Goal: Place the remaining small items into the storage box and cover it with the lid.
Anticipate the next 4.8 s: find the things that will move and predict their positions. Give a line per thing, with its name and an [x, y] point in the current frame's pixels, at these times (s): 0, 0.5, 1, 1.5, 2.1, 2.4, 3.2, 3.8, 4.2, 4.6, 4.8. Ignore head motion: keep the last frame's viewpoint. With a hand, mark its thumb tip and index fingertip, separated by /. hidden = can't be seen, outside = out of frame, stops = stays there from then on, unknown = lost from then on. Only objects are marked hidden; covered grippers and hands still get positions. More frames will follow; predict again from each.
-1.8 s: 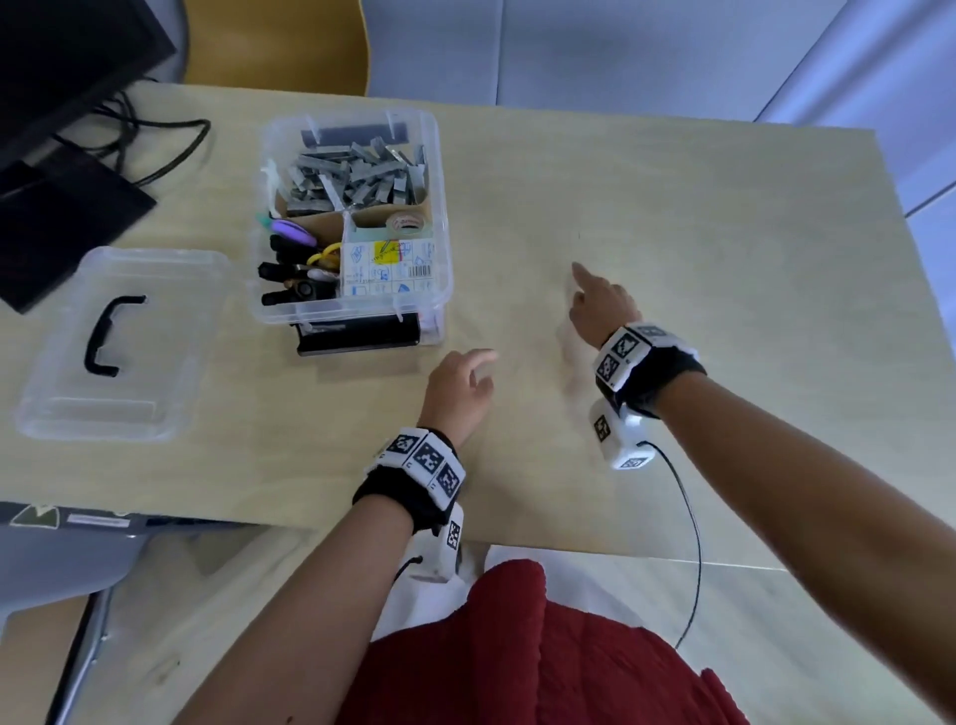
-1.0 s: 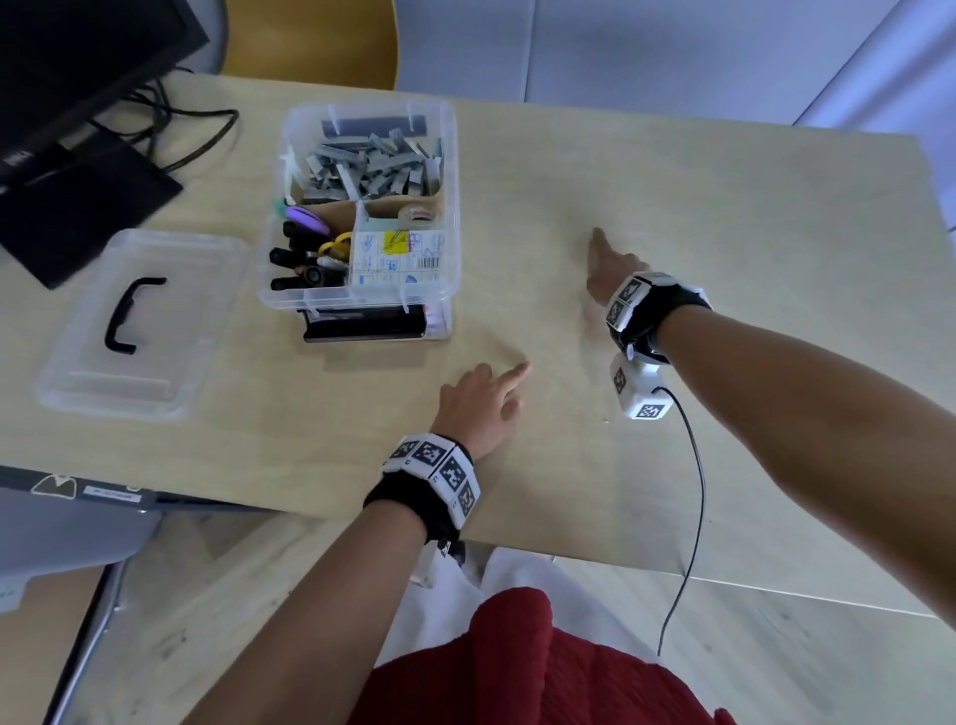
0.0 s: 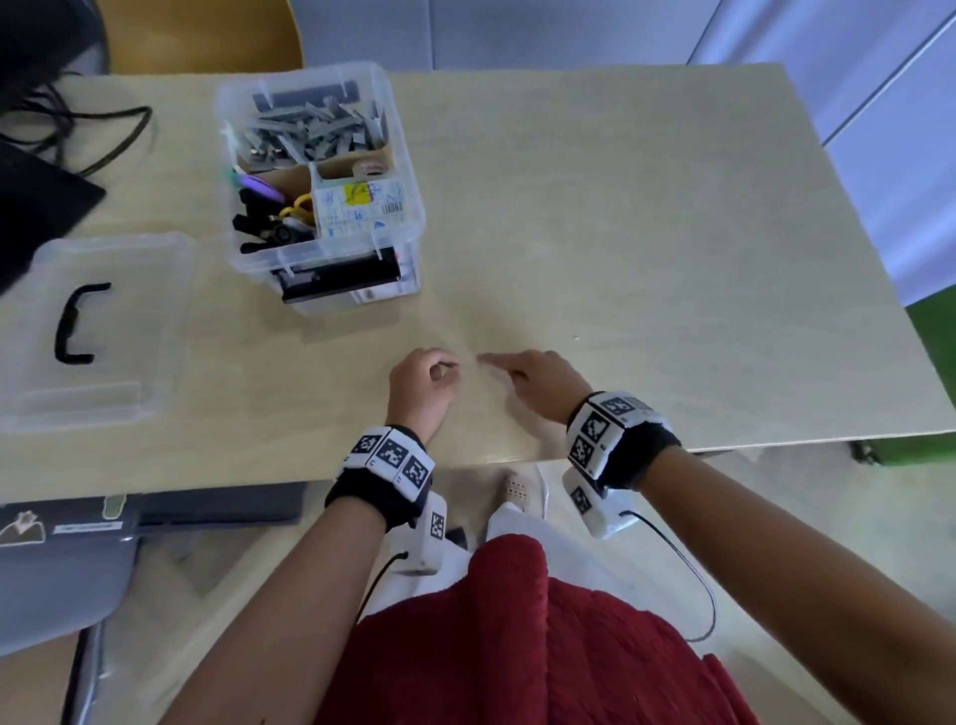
left hand: [450, 367]/[460, 362] [483, 465]/[496, 485] [469, 460]/[498, 474] [461, 446]/[484, 457] [441, 407]/[404, 439] [272, 195]/[270, 217] [270, 30]/[310, 68] [225, 167]/[224, 161] [216, 160]/[239, 186] stops
right hand: [522, 372]/[477, 354] [526, 385]/[467, 353] [519, 431]/[475, 389] [513, 464]/[462, 428] [491, 350]/[456, 356] [431, 237]/[423, 240] [397, 155]/[376, 137] [324, 150]/[293, 134] [304, 170]/[270, 166] [340, 156]/[310, 154] [333, 150]/[306, 149]

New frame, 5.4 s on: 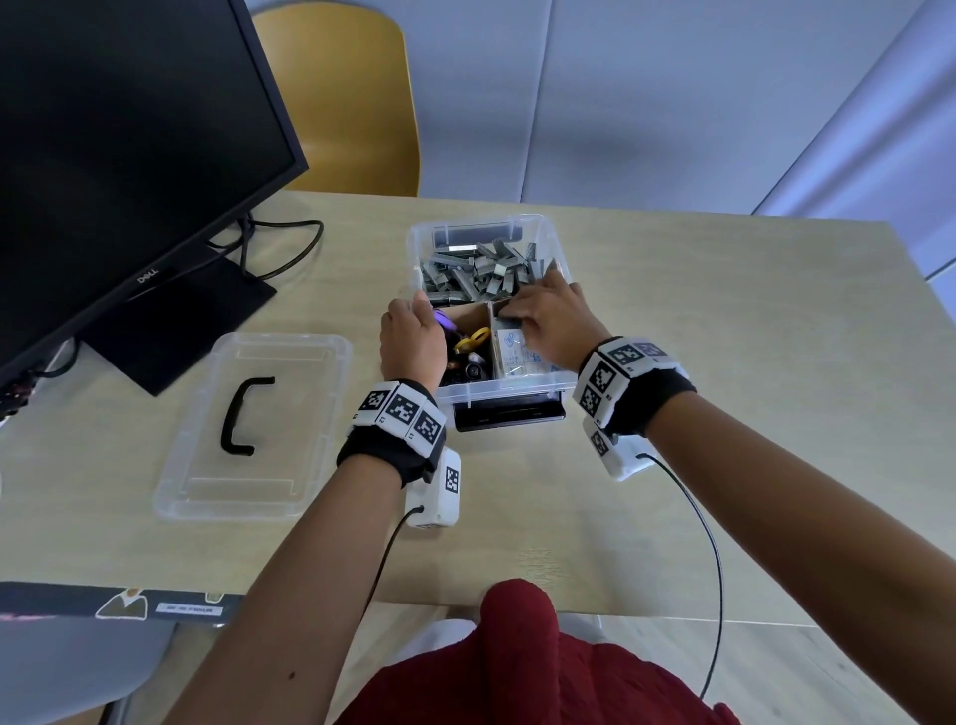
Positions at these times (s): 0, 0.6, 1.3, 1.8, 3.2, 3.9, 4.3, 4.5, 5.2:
clear plastic storage box: [490, 315] [490, 315] [490, 315] [490, 315] [502, 329] [514, 344] [514, 347] [510, 350] [505, 351]
clear lid with black handle: [257, 423] [257, 423] [278, 381] [453, 279] [507, 307] [516, 325] [515, 328] [511, 333] [507, 333]
left hand: [413, 292]/[412, 307] [351, 416]/[320, 400] [338, 396]/[310, 368] [468, 346]/[482, 312] [430, 264]/[438, 272] [408, 275]/[391, 276] [406, 282]/[397, 306] [402, 294]/[399, 323] [549, 373]/[509, 296]
right hand: [522, 313]/[497, 311] [502, 345]/[504, 313] [501, 348]/[502, 322] [571, 234]/[569, 235] [613, 279]/[615, 281] [609, 314]/[621, 278] [623, 310]/[615, 276] [618, 302]/[614, 285] [607, 287]/[613, 274]

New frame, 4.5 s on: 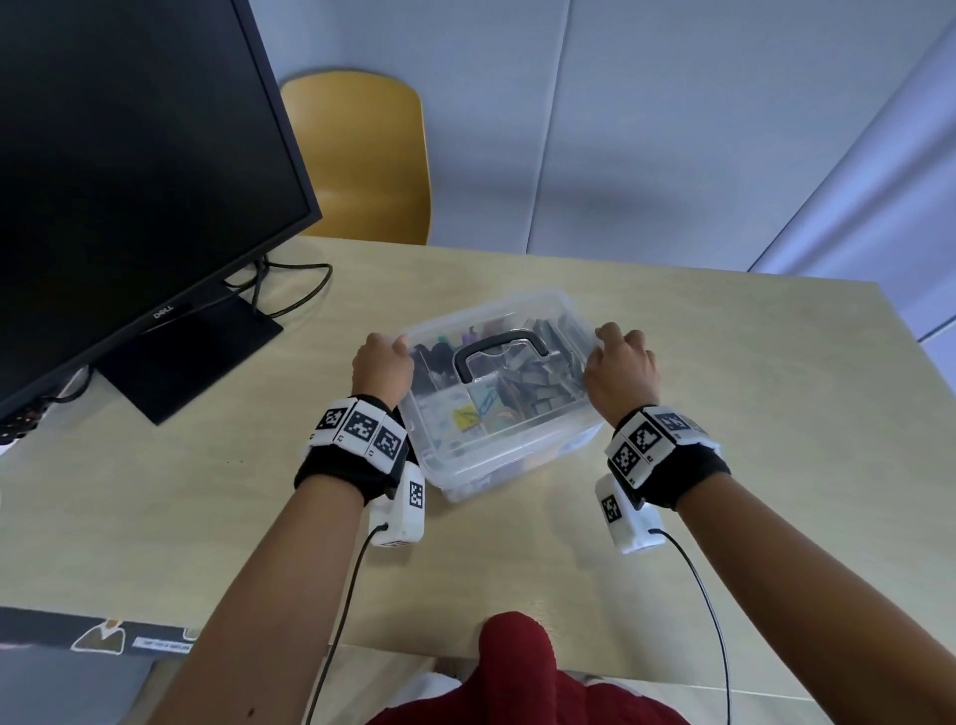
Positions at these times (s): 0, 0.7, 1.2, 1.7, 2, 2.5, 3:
clear plastic storage box: [499, 395] [494, 398] [494, 399] [483, 405] [493, 404] [499, 394] [505, 392]
left hand: [397, 337]/[393, 364] [533, 419]/[498, 343] [535, 420]/[502, 345] [432, 373]/[382, 422] [416, 377]/[373, 413] [398, 370]/[372, 382] [392, 351]/[383, 351]
right hand: [602, 353]/[600, 336] [592, 338]/[600, 325] [600, 346]/[593, 337] [523, 363]/[547, 324] [437, 435]/[439, 356] [423, 481]/[440, 355] [508, 370]/[527, 327]

